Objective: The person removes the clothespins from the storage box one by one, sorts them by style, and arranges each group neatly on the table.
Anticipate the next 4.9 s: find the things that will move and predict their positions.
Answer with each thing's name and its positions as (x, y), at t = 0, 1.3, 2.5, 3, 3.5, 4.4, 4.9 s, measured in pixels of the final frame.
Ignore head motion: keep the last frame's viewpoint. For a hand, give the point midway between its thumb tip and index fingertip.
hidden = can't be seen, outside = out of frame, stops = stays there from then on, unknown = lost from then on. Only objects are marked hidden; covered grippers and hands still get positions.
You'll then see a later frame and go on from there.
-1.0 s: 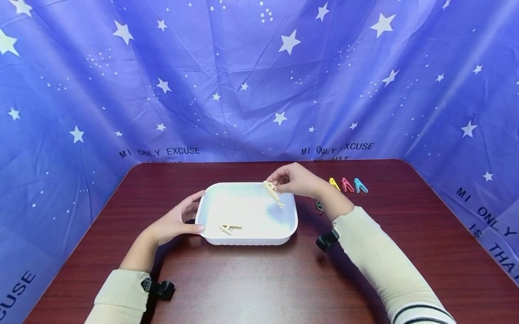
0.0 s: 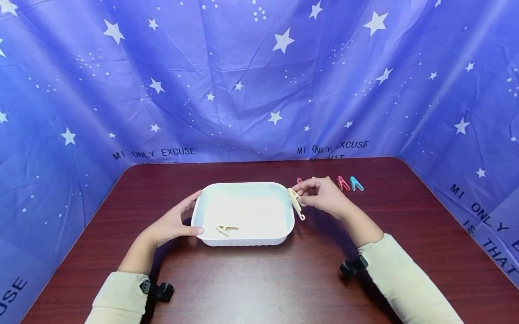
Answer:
cream plastic clothespin: (296, 202) (328, 229) (319, 229) stops
right hand: (299, 196) (333, 225) (324, 226) (324, 215) (307, 200) (263, 188) (243, 191)

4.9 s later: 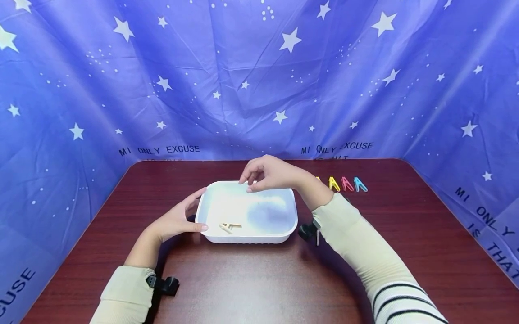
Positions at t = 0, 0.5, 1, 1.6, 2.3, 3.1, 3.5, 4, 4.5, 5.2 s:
cream plastic clothespin: (230, 228) (230, 228) (230, 228) (230, 228) (236, 225) (238, 217) (238, 211) (240, 203) (253, 200) (266, 197)
right hand: (248, 189) (232, 200) (230, 209) (230, 223) (239, 222) (241, 215) (240, 209) (242, 201) (257, 196) (273, 193)

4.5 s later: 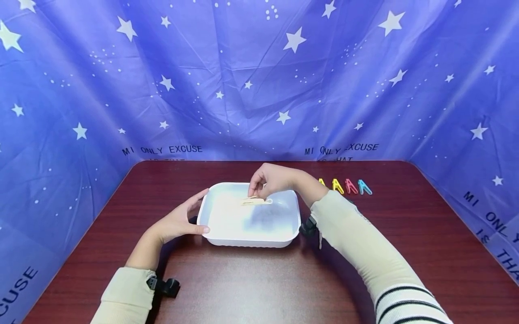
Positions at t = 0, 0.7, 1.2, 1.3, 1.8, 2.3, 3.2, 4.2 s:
cream plastic clothespin: (255, 202) (268, 199) (282, 200) (285, 202) (298, 204) (316, 205) (348, 222) (347, 230)
right hand: (259, 198) (276, 195) (289, 197) (291, 197) (305, 201) (326, 202) (360, 221) (360, 239)

